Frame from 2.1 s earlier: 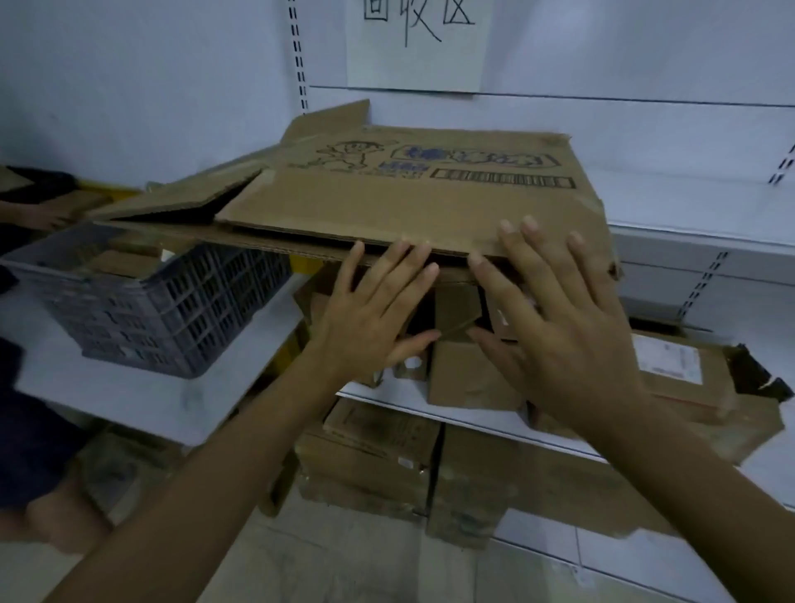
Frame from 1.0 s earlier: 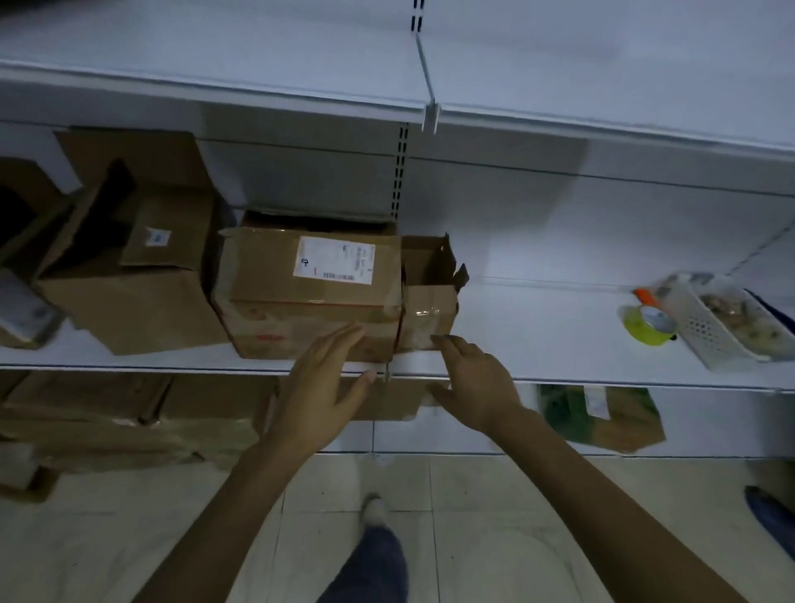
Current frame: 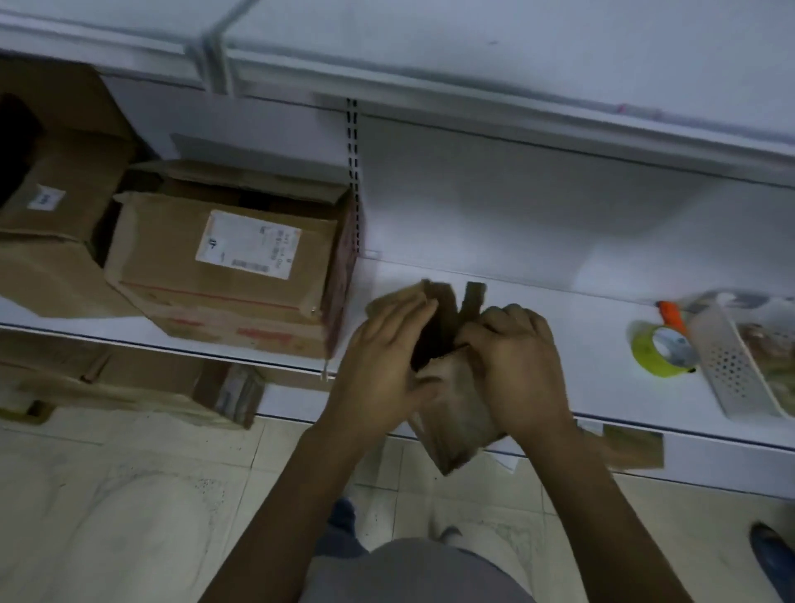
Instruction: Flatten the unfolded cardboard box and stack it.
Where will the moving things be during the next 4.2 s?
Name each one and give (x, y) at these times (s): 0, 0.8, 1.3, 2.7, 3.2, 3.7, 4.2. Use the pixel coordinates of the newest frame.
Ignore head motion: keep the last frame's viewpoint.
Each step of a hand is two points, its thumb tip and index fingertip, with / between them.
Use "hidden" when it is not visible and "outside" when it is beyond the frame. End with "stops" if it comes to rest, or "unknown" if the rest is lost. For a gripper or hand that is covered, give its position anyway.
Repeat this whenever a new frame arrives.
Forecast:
small brown cardboard box: (445, 379) (632, 394) (517, 500) outside outside outside outside
left hand: (446, 384)/(438, 314) (668, 511)/(623, 450) (574, 507)/(557, 473) outside outside/(610, 572) outside/(563, 519) outside/(550, 597)
right hand: (467, 356)/(463, 349) (642, 474)/(623, 413) (586, 523)/(572, 447) (472, 517)/(439, 503) (465, 499)/(495, 489) (618, 504)/(567, 414) outside/(608, 463)

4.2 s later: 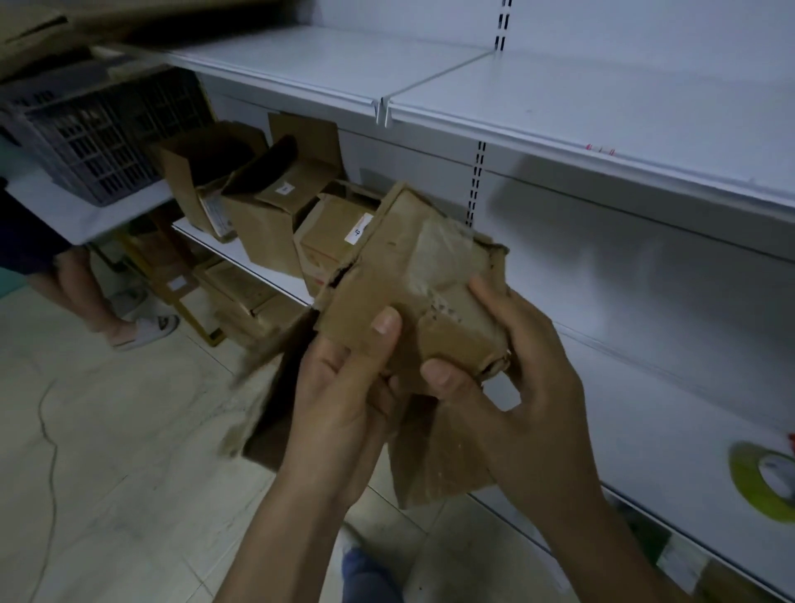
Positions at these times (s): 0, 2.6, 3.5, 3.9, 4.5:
small brown cardboard box: (391, 336) (340, 377) (461, 287) (398, 359) (411, 318)
strip of clear packing tape: hidden hidden hidden (390, 331) (413, 351)
left hand: (400, 313)/(408, 280) (350, 386)/(372, 329) (354, 390)/(286, 337) (295, 257)/(334, 248) (434, 402)/(387, 300)
right hand: (430, 367)/(471, 274) (360, 426)/(375, 349) (438, 375)/(439, 333) (441, 454)/(425, 425) (449, 388)/(444, 331)

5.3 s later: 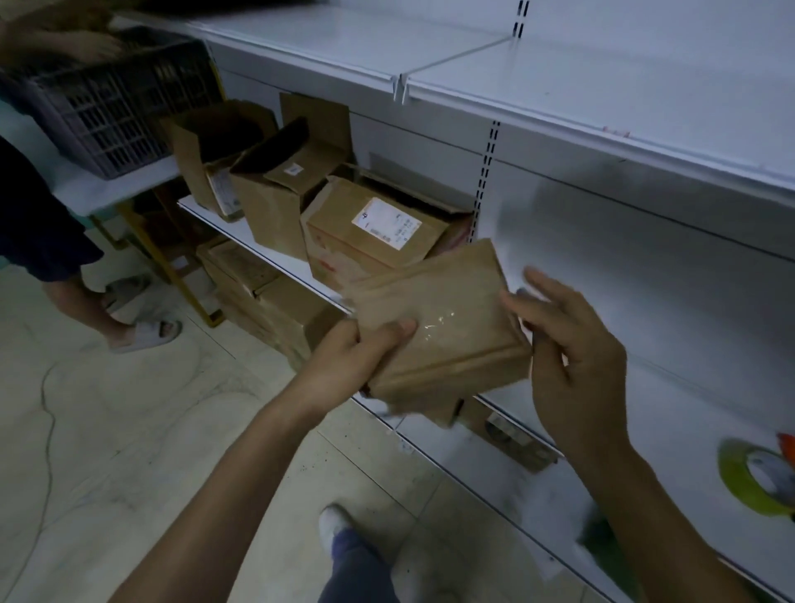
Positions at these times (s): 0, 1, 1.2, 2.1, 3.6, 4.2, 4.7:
small brown cardboard box: (437, 326) (436, 316) (399, 313) (135, 251) (83, 239) (107, 264) (173, 265)
strip of clear packing tape: (441, 323) (455, 295) (444, 296) (166, 215) (130, 207) (162, 229) (192, 237)
left hand: (426, 323)/(415, 330) (436, 325)/(463, 301) (428, 318)/(415, 299) (142, 255)/(165, 242) (74, 229)/(128, 215) (60, 268)/(135, 246) (137, 268)/(121, 248)
right hand: (535, 310)/(507, 280) (473, 325)/(479, 302) (458, 341)/(459, 334) (176, 254)/(189, 253) (109, 243)/(145, 211) (120, 191)/(215, 205) (214, 221)/(188, 216)

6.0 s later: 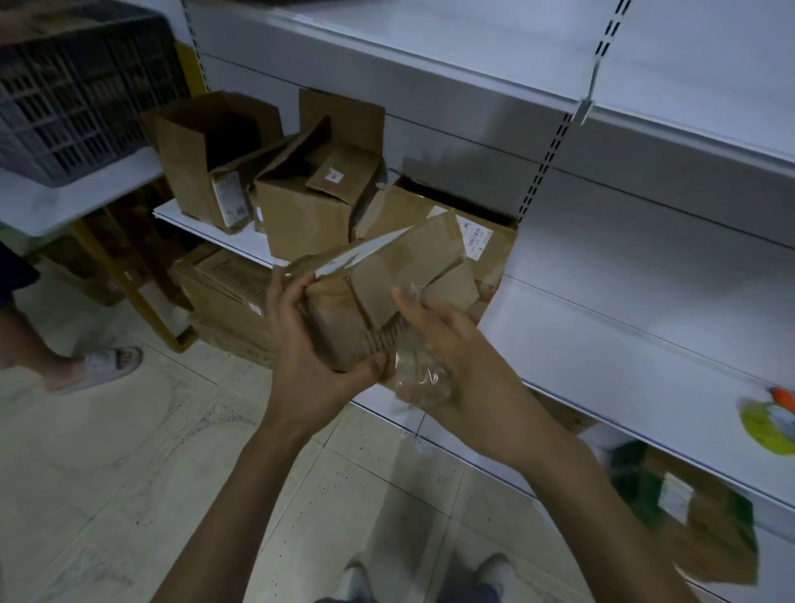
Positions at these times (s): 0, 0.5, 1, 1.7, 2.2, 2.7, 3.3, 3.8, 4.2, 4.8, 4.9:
small brown cardboard box: (385, 298) (448, 349) (768, 439) outside outside outside outside outside outside outside (761, 517)
strip of clear packing tape: (420, 370) (496, 380) outside outside outside outside outside outside hidden hidden hidden
left hand: (385, 354)/(320, 268) (442, 403)/(389, 307) (762, 507)/(683, 362) outside outside outside outside outside outside (767, 513)/(655, 498) (696, 532)/(608, 542)
right hand: (395, 392)/(393, 289) (546, 319)/(526, 326) outside outside outside outside outside outside outside outside outside

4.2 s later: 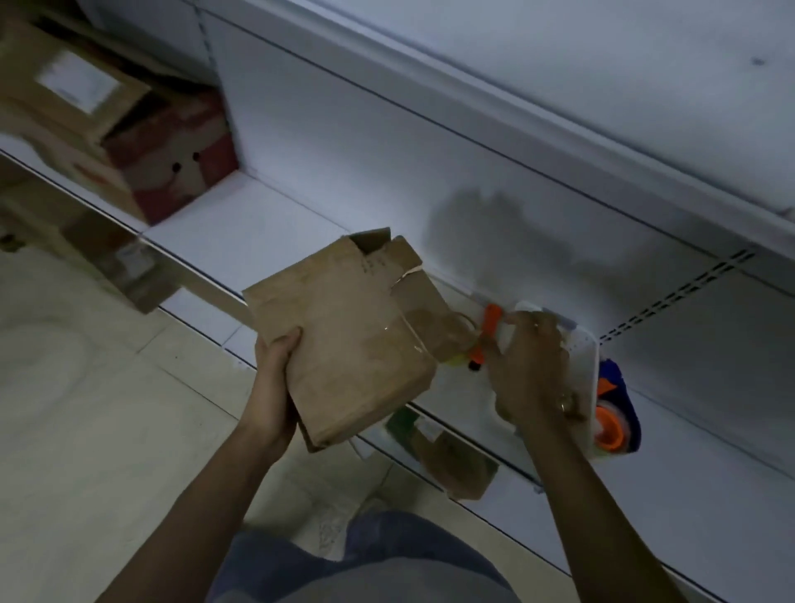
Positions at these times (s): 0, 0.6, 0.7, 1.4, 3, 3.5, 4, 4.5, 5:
small brown cardboard box: (348, 338) outside outside outside outside outside outside hidden outside
left hand: (304, 329)/(302, 320) outside outside outside outside outside outside unknown
right hand: (484, 334)/(507, 320) (29, 271)/(54, 272) outside outside unknown

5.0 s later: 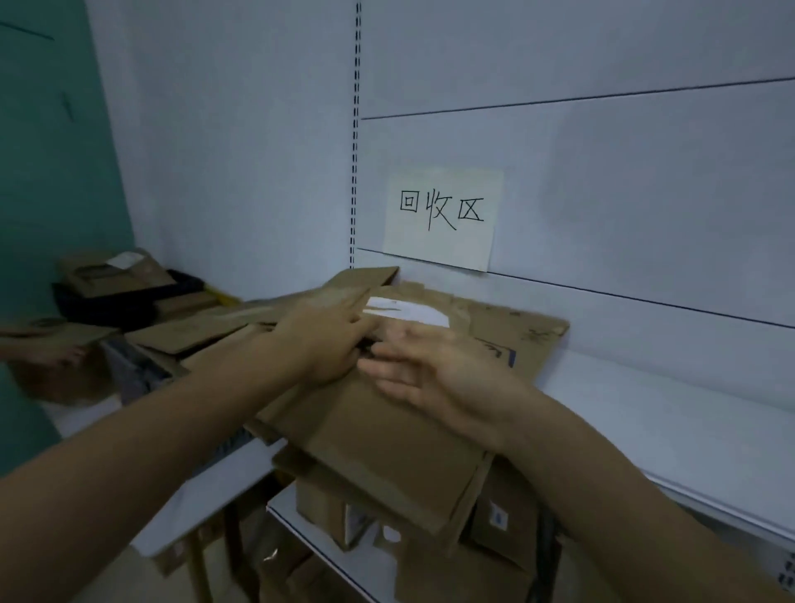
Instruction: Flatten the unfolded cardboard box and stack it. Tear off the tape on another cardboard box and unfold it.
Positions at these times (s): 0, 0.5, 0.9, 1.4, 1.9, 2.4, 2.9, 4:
small brown cardboard box: (391, 317) (384, 314) (334, 290) (392, 396) hidden hidden hidden hidden
left hand: (372, 340)/(384, 319) (376, 349)/(389, 342) (388, 343)/(419, 307) outside outside outside outside outside
right hand: (379, 331)/(363, 322) (390, 350)/(410, 366) (415, 336)/(426, 325) unknown

